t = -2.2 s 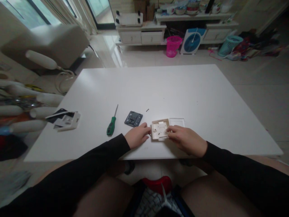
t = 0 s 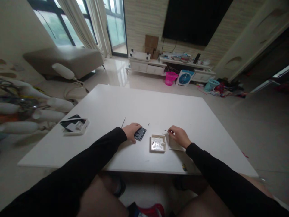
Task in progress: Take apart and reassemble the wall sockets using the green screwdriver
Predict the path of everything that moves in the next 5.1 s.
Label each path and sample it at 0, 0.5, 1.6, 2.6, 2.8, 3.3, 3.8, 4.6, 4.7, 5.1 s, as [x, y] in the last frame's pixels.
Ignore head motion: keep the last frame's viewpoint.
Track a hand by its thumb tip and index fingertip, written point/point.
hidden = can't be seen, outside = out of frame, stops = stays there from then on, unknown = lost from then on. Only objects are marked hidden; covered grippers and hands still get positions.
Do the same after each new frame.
dark-framed socket module with white face: [140, 133] [141, 134] [159, 146] [173, 130] [171, 132] [170, 133] [174, 129] [188, 120] [183, 123] [162, 142]
small dark screw: [166, 131] [160, 127] stops
left hand: [134, 143]/[142, 129] [137, 141]/[141, 131] [157, 143]/[167, 148] [153, 153]/[155, 135] [152, 152]/[155, 135] [152, 152]/[155, 135] [153, 152]/[157, 136] [153, 153]/[156, 137] [153, 153]/[156, 137] [157, 155]/[158, 134]
right hand: [169, 131]/[168, 133] [162, 127]/[162, 129] [168, 145]/[166, 145] [177, 130]/[179, 131] [176, 132]/[177, 133] [175, 133]/[177, 133] [179, 129]/[182, 131] [191, 123]/[194, 124] [187, 125]/[190, 126] [166, 141]/[168, 142]

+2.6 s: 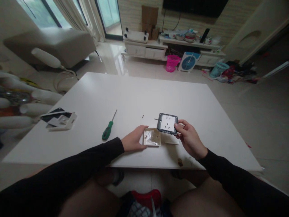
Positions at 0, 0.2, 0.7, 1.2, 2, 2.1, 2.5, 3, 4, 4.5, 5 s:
dark-framed socket module with white face: [168, 124] [166, 126] [164, 128] [169, 122] [187, 112] [181, 116] [156, 137] stops
left hand: [146, 147]/[149, 128] [146, 146]/[150, 128] [146, 146]/[150, 129] [147, 146]/[151, 129] [147, 147]/[150, 130] [147, 148]/[150, 130] [150, 150]/[152, 127] [149, 147]/[153, 131] [148, 147]/[152, 134] [142, 128]/[144, 121] [140, 122]/[141, 123]
right hand: [173, 124]/[175, 125] [171, 126]/[173, 126] [170, 128]/[172, 127] [175, 123]/[179, 124] [190, 115]/[195, 116] [186, 117]/[189, 118] [161, 135]/[163, 136] [159, 142]/[160, 131] [158, 148]/[156, 135] [163, 135]/[161, 128] [165, 136]/[162, 133]

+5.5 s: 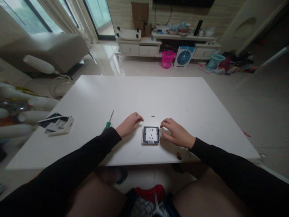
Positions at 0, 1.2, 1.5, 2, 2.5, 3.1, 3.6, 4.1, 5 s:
green screwdriver: [108, 125] [111, 128] [131, 131] [150, 154] [140, 151] [135, 149] [134, 149] [135, 151] [131, 146]
small dark screw: hidden hidden hidden hidden [162, 124] [163, 127] [163, 127] [162, 130] [158, 122]
left hand: [140, 121]/[143, 123] [118, 123]/[117, 124] [138, 126]/[136, 126] [156, 145]/[154, 145] [153, 143]/[153, 138] [150, 142]/[152, 139] [150, 142]/[151, 140] [150, 143]/[151, 142] [146, 138]/[148, 136]
right hand: [163, 132]/[160, 131] [164, 133]/[162, 133] [159, 137]/[157, 136] [152, 149]/[154, 142] [163, 126]/[163, 125] [162, 126]/[162, 126] [163, 127]/[163, 128] [160, 131]/[161, 130] [166, 133]/[162, 126]

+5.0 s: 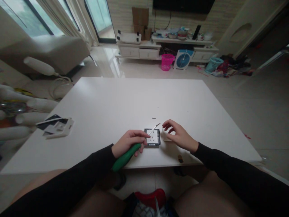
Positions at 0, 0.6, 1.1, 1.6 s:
green screwdriver: [133, 149] [133, 148] [137, 159] [137, 158]
left hand: [147, 141]/[149, 139] [141, 138]/[149, 134] [150, 148]/[154, 145] [151, 140]/[150, 141]
right hand: [167, 135]/[163, 128] [158, 142]/[157, 130] [156, 142]/[153, 142] [158, 139]/[153, 141]

